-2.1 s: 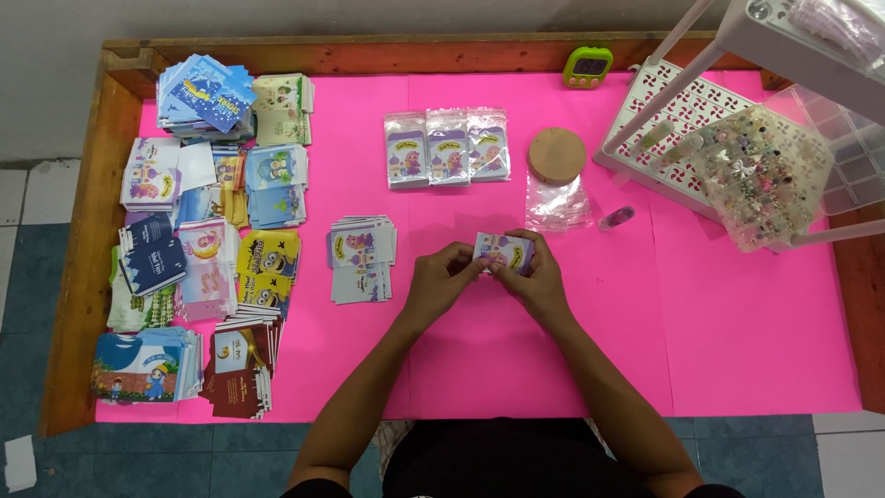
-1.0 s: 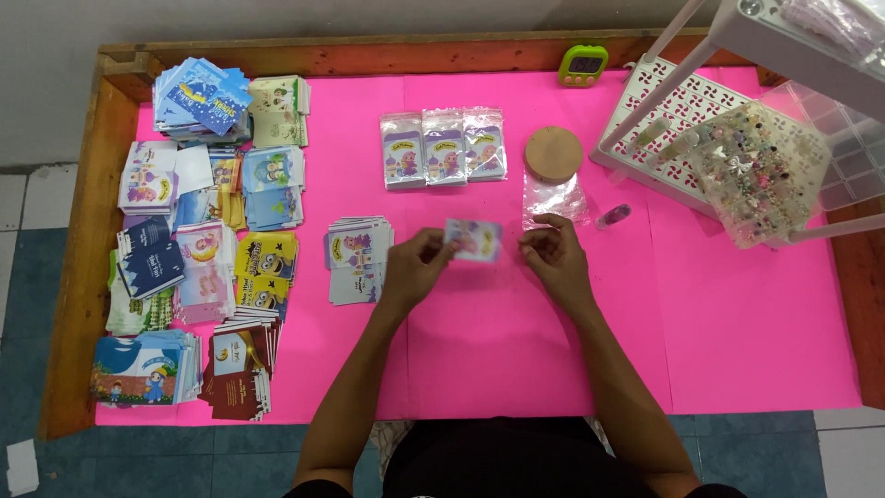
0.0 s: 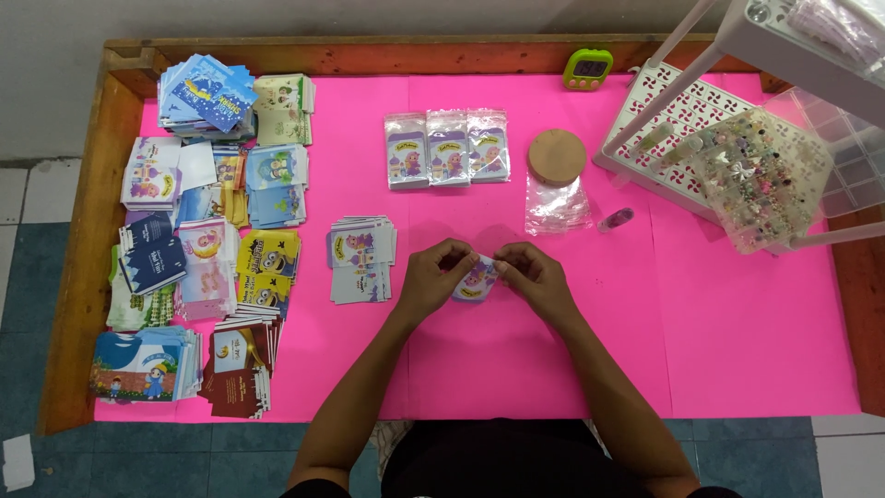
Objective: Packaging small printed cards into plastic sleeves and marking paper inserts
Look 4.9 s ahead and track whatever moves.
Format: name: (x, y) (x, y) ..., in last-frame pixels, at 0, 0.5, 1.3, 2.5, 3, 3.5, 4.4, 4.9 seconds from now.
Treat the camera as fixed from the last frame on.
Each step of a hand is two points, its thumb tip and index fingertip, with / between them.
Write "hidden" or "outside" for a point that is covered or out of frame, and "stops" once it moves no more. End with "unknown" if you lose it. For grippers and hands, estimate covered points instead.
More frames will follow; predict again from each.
folded purple cartoon envelope: (476, 279) (482, 301) (487, 294) (474, 275) (479, 283) stops
clear plastic sleeve: hidden hidden hidden hidden hidden (551, 202) (446, 228) (449, 231)
left hand: (475, 258)/(475, 258) (487, 271)/(486, 268) (482, 264)/(479, 264) (458, 250)/(455, 239) (461, 261)/(456, 250) (463, 255)/(458, 254) (457, 239)/(465, 232) (443, 229)/(454, 228)
right hand: (499, 267)/(497, 256) (495, 274)/(490, 284) (489, 273)/(483, 275) (505, 270)/(503, 280) (543, 210)/(545, 205) (555, 196)/(555, 196) (482, 257)/(478, 243) (474, 291)/(478, 264)

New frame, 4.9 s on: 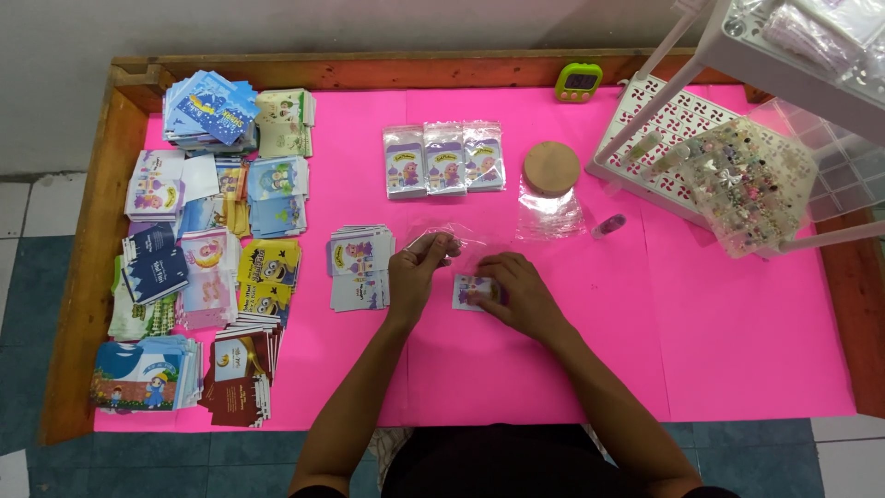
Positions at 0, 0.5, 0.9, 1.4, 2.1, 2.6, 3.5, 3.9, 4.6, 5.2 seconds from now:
folded purple cartoon envelope: (477, 292) (503, 261) (491, 272) (486, 263) (487, 254) (487, 249) (490, 257) (490, 258) (482, 265) (485, 254)
clear plastic sleeve: (448, 241) (449, 242) (449, 240) (457, 237) (486, 252) (493, 254) (497, 259) (498, 261) (489, 266) (490, 249)
left hand: (442, 238)/(453, 238) (447, 239)/(458, 237) (461, 247)/(471, 243) (470, 249)/(462, 232) (469, 256)/(466, 255) (472, 255)/(471, 255) (464, 251)/(463, 249) (464, 254)/(463, 247) stops
right hand: (473, 300)/(476, 273) (501, 261)/(506, 248) (492, 275)/(496, 260) (493, 273)/(497, 258) (502, 267)/(502, 255) (509, 260)/(510, 258) (498, 263)/(508, 258) (501, 265)/(509, 259) (502, 270)/(507, 266) (540, 237)/(515, 247)

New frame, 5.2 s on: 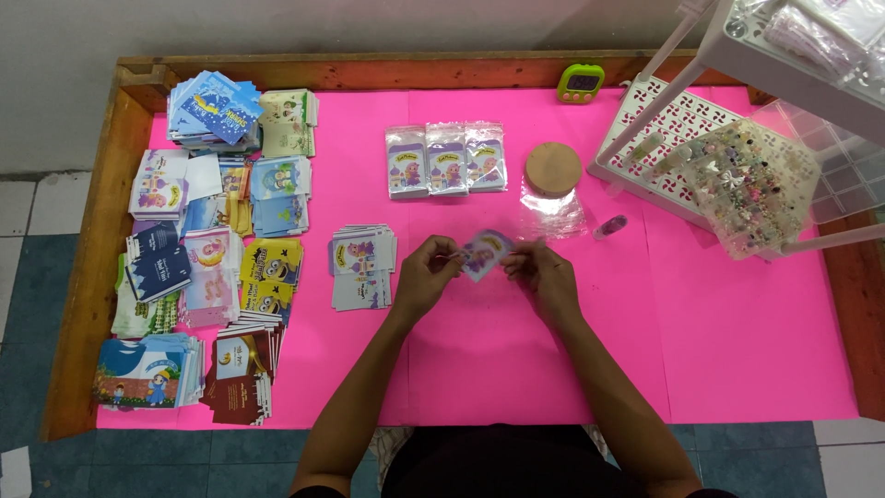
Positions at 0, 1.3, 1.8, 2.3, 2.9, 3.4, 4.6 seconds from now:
folded purple cartoon envelope: (485, 255) (494, 259) (475, 292) (467, 281) (494, 250) (484, 243) (506, 286)
clear plastic sleeve: (491, 249) (494, 251) (472, 284) (463, 271) (493, 242) (482, 235) (510, 278)
left hand: (463, 261)/(461, 251) (478, 265)/(476, 256) (488, 274)/(483, 266) (477, 259)/(470, 251) (487, 271)/(481, 278) (482, 269)/(474, 278) (491, 283)/(480, 289)
right hand: (541, 238)/(515, 248) (500, 262)/(497, 260) (493, 281)/(489, 293) (483, 291)/(485, 289) (493, 278)/(498, 265) (508, 269)/(511, 250) (495, 272)/(510, 240)

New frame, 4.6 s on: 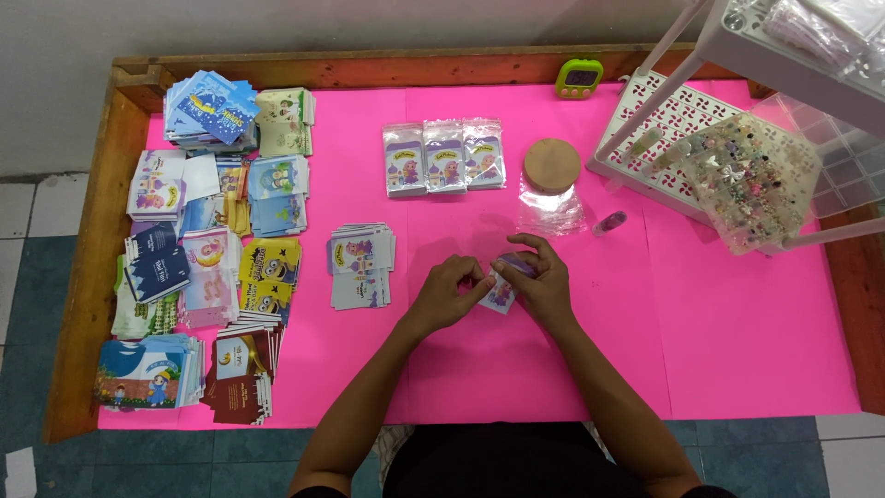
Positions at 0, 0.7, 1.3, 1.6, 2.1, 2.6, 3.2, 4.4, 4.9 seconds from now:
folded purple cartoon envelope: (505, 284) (493, 213) (482, 156) (482, 157) (484, 157) (485, 165) stops
clear plastic sleeve: (509, 275) (494, 206) (482, 149) (481, 148) (484, 148) (485, 156) stops
unfolded printed envelope with white back: (359, 271) (359, 271) (359, 271) (359, 271) (359, 271) (359, 271) (358, 269) (471, 292) (469, 290)
left hand: (489, 280)/(478, 287) (471, 255)/(458, 245) (473, 257)/(472, 249) (470, 254)/(471, 246) (472, 255)/(471, 247) (416, 234)/(414, 230) (388, 252)/(373, 246) (474, 268)/(467, 261) (465, 270)/(465, 252)
right hand: (493, 269)/(508, 238) (505, 239)/(515, 228) (502, 166)/(508, 162) (488, 164)/(486, 150) (482, 174)/(474, 159) (475, 234)/(470, 225) (470, 278)/(469, 263) (520, 244)/(503, 249) (494, 267)/(490, 260)

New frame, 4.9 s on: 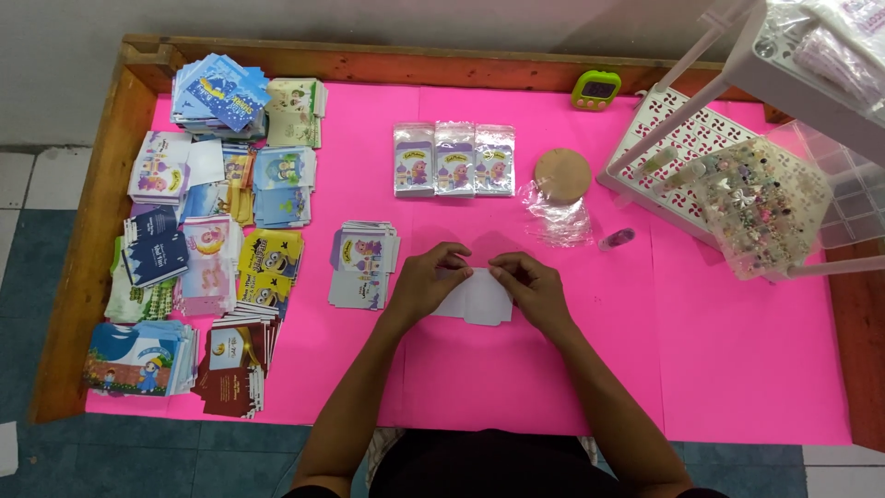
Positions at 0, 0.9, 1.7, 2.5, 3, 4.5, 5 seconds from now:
unfolded printed envelope with white back: (472, 295) (476, 267) stops
small purple glue tape roller: (617, 238) (617, 238) (563, 269) (526, 301) (526, 299) (518, 278) (516, 312)
left hand: (468, 274)/(469, 255) (458, 265)/(444, 213) (479, 286)/(483, 266) (478, 289)/(482, 270) stops
right hand: (497, 272)/(494, 265) (538, 248)/(540, 263) (546, 274)/(564, 264) (513, 299)/(526, 291) (516, 297)/(525, 289) (505, 282)/(515, 269) (505, 314)/(514, 302)

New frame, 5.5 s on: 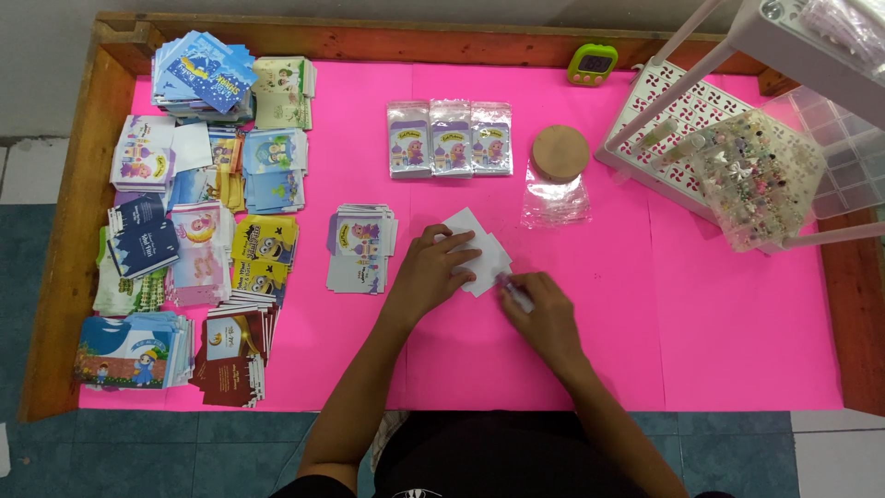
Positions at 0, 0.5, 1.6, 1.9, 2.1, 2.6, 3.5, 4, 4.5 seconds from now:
small purple glue tape roller: (516, 293) (513, 254) (504, 297) (494, 306) (515, 291) (523, 278) (510, 251) (512, 255) (504, 298)
right hand: (502, 294)/(512, 283) (501, 257)/(511, 245) (492, 300)/(502, 287) (483, 310)/(490, 296) (503, 292)/(514, 281) (507, 281)/(520, 270) (497, 257)/(508, 245) (498, 259)/(511, 247) (492, 302)/(501, 291)

